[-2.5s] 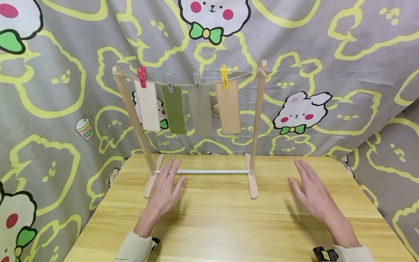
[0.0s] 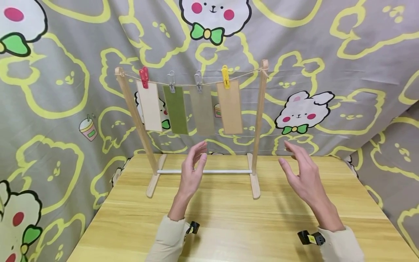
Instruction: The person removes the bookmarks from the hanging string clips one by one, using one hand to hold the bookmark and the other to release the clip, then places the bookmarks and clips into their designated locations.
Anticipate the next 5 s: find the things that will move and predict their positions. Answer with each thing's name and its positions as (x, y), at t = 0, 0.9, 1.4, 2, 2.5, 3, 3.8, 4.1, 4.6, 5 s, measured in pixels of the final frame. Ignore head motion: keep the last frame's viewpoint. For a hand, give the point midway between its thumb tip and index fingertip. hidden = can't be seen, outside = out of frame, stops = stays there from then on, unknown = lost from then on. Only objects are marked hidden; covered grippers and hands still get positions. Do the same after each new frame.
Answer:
left hand: (205, 149) (213, 142) (215, 140) (219, 139) (221, 135) (222, 130) (224, 126) (224, 127) (226, 130) (225, 132)
right hand: (284, 152) (270, 145) (265, 138) (258, 132) (253, 122) (247, 111) (236, 97) (232, 87) (231, 78) (230, 72)

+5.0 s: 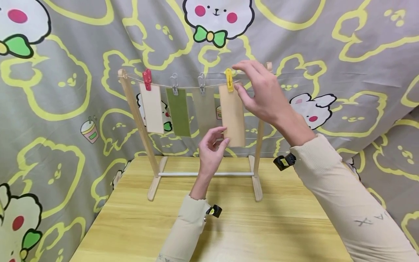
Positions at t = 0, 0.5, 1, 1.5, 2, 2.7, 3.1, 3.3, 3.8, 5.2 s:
tan bookmark: (232, 116) (231, 116) (230, 116) (229, 115) (229, 116) (230, 117) (229, 118) (229, 119) (230, 122) (232, 129)
yellow plastic clip: (230, 80) (230, 80) (228, 81) (228, 81) (228, 81) (230, 81) (229, 77) (228, 74) (226, 68) (245, 90)
left hand: (228, 134) (226, 134) (223, 135) (222, 134) (222, 135) (223, 135) (222, 136) (222, 137) (223, 141) (226, 149)
right hand: (234, 74) (230, 68) (228, 66) (228, 68) (226, 69) (229, 69) (228, 63) (226, 61) (226, 56) (245, 82)

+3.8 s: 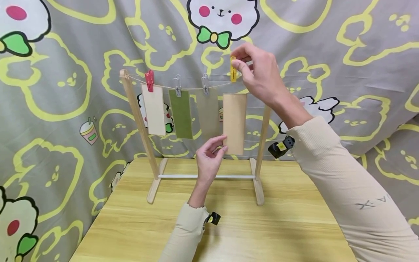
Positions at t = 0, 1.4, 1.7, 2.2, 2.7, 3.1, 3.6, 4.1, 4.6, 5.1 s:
tan bookmark: (234, 124) (236, 132) (236, 136) (235, 141) (236, 147) (240, 152) (241, 160) (240, 166) (237, 169) (242, 175)
yellow plastic clip: (233, 70) (253, 93) (259, 103) (266, 117) (268, 132) (275, 143) (282, 154) (286, 159) (285, 163) (288, 163)
left hand: (227, 143) (230, 152) (231, 155) (230, 159) (231, 165) (234, 170) (235, 178) (235, 182) (233, 184) (236, 189)
right hand: (232, 57) (253, 85) (260, 95) (269, 111) (272, 128) (280, 141) (287, 153) (291, 158) stops

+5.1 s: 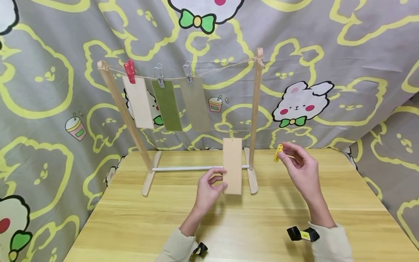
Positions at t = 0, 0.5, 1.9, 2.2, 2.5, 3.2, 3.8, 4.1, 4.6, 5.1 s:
tan bookmark: (232, 167) (233, 170) (235, 183) (236, 189) (237, 191) (239, 193) stops
yellow plastic clip: (278, 153) (277, 155) (278, 168) (278, 174) (278, 175) (277, 176) (274, 179) stops
left hand: (227, 180) (228, 181) (231, 191) (233, 195) (234, 197) (237, 199) (237, 204) stops
right hand: (283, 150) (282, 152) (279, 163) (277, 166) (278, 169) (276, 175) (274, 178) stops

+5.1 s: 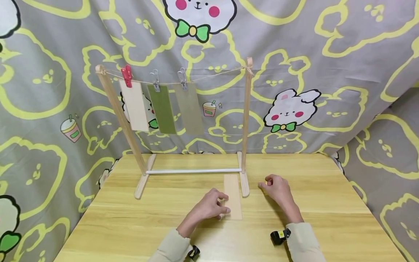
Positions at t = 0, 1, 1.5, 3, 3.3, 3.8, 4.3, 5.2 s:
left hand: (230, 207) (228, 197) (225, 189) (204, 169) (201, 167) (198, 162) (191, 152) (182, 140)
right hand: (264, 184) (266, 180) (262, 173) (252, 164) (246, 163) (243, 157) (239, 150) (232, 138)

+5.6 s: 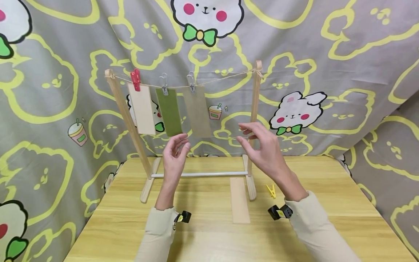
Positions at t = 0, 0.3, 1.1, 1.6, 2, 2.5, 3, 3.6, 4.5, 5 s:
grey bookmark: (196, 112) (196, 112) (196, 112) (196, 114) (195, 116) (195, 117) (196, 118) (195, 119) (195, 119) (192, 119)
right hand: (240, 133) (236, 128) (224, 120) (218, 109) (215, 102) (209, 87) (200, 77) (193, 76) (187, 77) (187, 72)

